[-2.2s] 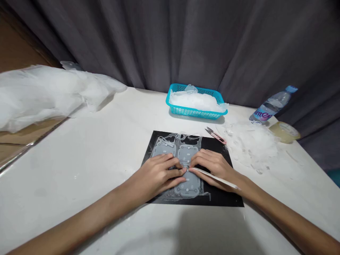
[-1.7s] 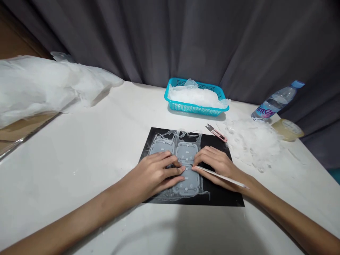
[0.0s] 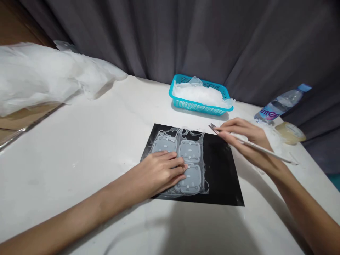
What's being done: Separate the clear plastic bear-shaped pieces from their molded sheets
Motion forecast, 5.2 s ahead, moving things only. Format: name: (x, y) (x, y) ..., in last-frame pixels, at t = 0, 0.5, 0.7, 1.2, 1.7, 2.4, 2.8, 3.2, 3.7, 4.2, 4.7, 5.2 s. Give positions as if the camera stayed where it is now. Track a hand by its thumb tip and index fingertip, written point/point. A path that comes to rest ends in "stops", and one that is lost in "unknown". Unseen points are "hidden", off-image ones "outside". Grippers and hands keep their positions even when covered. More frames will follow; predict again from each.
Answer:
metal tweezers: (256, 147) (225, 176) (225, 174) (225, 170) (223, 176) (221, 185) (221, 183) (221, 183) (220, 181) (225, 175) (191, 164) (190, 172)
left hand: (186, 173)/(188, 171) (186, 175)/(189, 170) (185, 175)/(188, 169) (186, 175)/(189, 169) (186, 175)/(189, 169) (186, 175)/(189, 170) (185, 174)/(189, 169) (186, 174)/(188, 168) (185, 175)/(190, 169) (175, 165)/(177, 152) (161, 174)/(172, 140) (162, 174)/(173, 142)
right hand: (221, 134)/(215, 131) (197, 165)/(192, 159) (198, 165)/(192, 161) (198, 165)/(202, 168) (198, 168)/(197, 169) (196, 164)/(192, 160) (198, 163)/(191, 158) (197, 161)/(191, 158) (198, 162)/(190, 158) (198, 166)/(198, 165) (167, 163)/(167, 163) (168, 167)/(168, 168)

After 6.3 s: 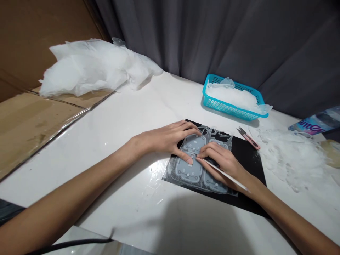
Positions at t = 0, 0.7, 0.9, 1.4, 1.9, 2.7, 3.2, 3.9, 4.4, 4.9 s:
metal tweezers: (223, 173) (235, 214) (254, 213) (252, 166) (205, 135) (271, 183) (258, 178) (254, 183) (256, 193) (256, 192)
clear molded plastic sheet: (203, 161) (203, 161) (211, 163) (213, 158) (206, 155) stops
clear plastic bear-shaped piece: (193, 145) (193, 145) (200, 151) (210, 141) (214, 145) (222, 151) stops
clear plastic bear-shaped piece: (189, 171) (189, 171) (199, 177) (198, 162) (220, 162) (224, 135) stops
left hand: (192, 163)/(202, 136) (203, 172)/(208, 129) (210, 178)/(212, 142) (198, 164)/(182, 160) (232, 191)/(233, 197) (210, 172)/(217, 154) (211, 171)/(215, 170) (211, 172)/(215, 167) (210, 173)/(215, 167) (211, 171)/(218, 167)
right hand: (201, 160)/(199, 162) (209, 181)/(215, 185) (231, 186)/(238, 182) (237, 147)/(239, 151) (203, 121)/(200, 122) (236, 160)/(219, 156) (228, 169)/(226, 169) (227, 172)/(223, 171) (231, 171)/(228, 175) (227, 170)/(225, 172)

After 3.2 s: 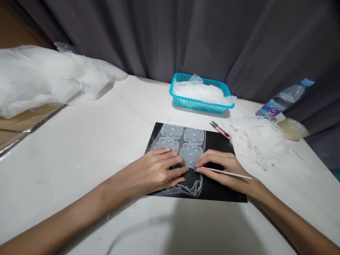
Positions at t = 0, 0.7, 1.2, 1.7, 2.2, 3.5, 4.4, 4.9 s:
metal tweezers: (226, 173) (224, 179) (226, 188) (226, 187) (226, 186) (222, 200) (213, 191) (235, 162)
clear plastic bear-shaped piece: (191, 154) (191, 154) (191, 154) (191, 154) (191, 154) (191, 154) (192, 150) (198, 144)
left hand: (183, 177)/(189, 174) (184, 177)/(189, 170) (183, 178)/(189, 170) (183, 177)/(191, 170) (184, 177)/(191, 170) (183, 167)/(167, 173) (190, 160)/(186, 168) (182, 167)/(178, 173)
right hand: (200, 171)/(198, 171) (199, 174)/(195, 174) (202, 172)/(201, 176) (199, 172)/(198, 174) (199, 173)/(198, 174) (194, 169)/(189, 160) (192, 167)/(189, 159) (212, 143)/(206, 143)

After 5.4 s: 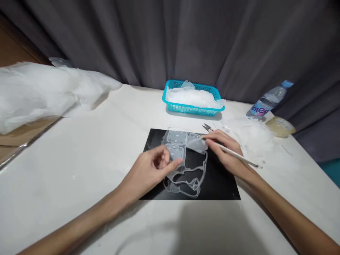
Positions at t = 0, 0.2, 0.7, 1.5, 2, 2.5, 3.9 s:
metal tweezers: (232, 152) (222, 173) (214, 175) (222, 179) (216, 179) (219, 181) (222, 173)
clear molded plastic sheet: (184, 161) (183, 162) (182, 164) (176, 167) (179, 165) stops
clear plastic bear-shaped piece: (197, 145) (191, 147) (182, 148) (160, 143) (174, 166) (178, 172) (180, 171)
clear plastic bear-shaped piece: (194, 137) (194, 138) (194, 140) (194, 144) stops
left hand: (180, 161)/(165, 165) (191, 167)/(189, 145) (184, 150)/(180, 153) (160, 129)/(157, 135) (181, 160)/(178, 156) (183, 157)/(183, 161) (171, 143)/(185, 158)
right hand: (208, 141)/(202, 140) (197, 165)/(186, 159) (198, 154)/(193, 151) (205, 156)/(204, 160) (196, 161)/(191, 159) (193, 165)/(190, 170) (196, 156)/(195, 162)

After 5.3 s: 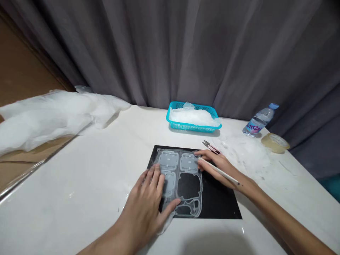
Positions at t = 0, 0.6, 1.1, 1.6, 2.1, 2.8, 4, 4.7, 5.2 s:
metal tweezers: (220, 171) (216, 179) (216, 180) (215, 186) (217, 188) (217, 195) (209, 200) (230, 163) (221, 180)
clear plastic bear-shaped piece: (190, 164) (189, 164) (190, 164) (190, 164) (190, 164) (190, 164) (188, 164) (202, 154) (190, 165)
left hand: (180, 200)/(165, 178) (184, 187)/(189, 179) (186, 187)/(189, 178) (186, 188)/(188, 180) (184, 185)/(187, 177) (184, 186)/(188, 178) (193, 172)/(192, 178) (185, 184)/(183, 188) (193, 173)/(195, 159)
right hand: (201, 161)/(194, 156) (198, 179)/(194, 179) (197, 179)/(194, 178) (198, 180)/(194, 179) (197, 179)/(196, 178) (197, 179)/(196, 179) (197, 183)/(192, 183) (213, 150)/(218, 147) (200, 173)/(199, 163)

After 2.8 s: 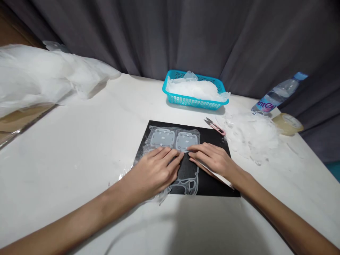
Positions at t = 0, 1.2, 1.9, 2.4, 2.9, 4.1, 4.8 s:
metal tweezers: (214, 174) (204, 180) (233, 143) (220, 160) (202, 175) (211, 172) (200, 182)
clear molded plastic sheet: (173, 160) (170, 164) (175, 162) (171, 166) (170, 167) (169, 164) (172, 165)
clear plastic bear-shaped piece: (186, 141) (183, 142) (200, 131) (185, 142) (183, 145) (178, 150) (182, 149)
left hand: (177, 165)/(183, 156) (188, 150)/(187, 157) (178, 163)/(176, 166) (188, 152)/(191, 136) (183, 153)/(182, 152) (180, 171)/(186, 173) (181, 170)/(189, 166)
right hand: (192, 158)/(191, 157) (192, 162)/(186, 162) (214, 127)/(219, 124) (196, 151)/(196, 141) (192, 156)/(199, 159) (191, 162)/(188, 160) (195, 159)/(195, 163)

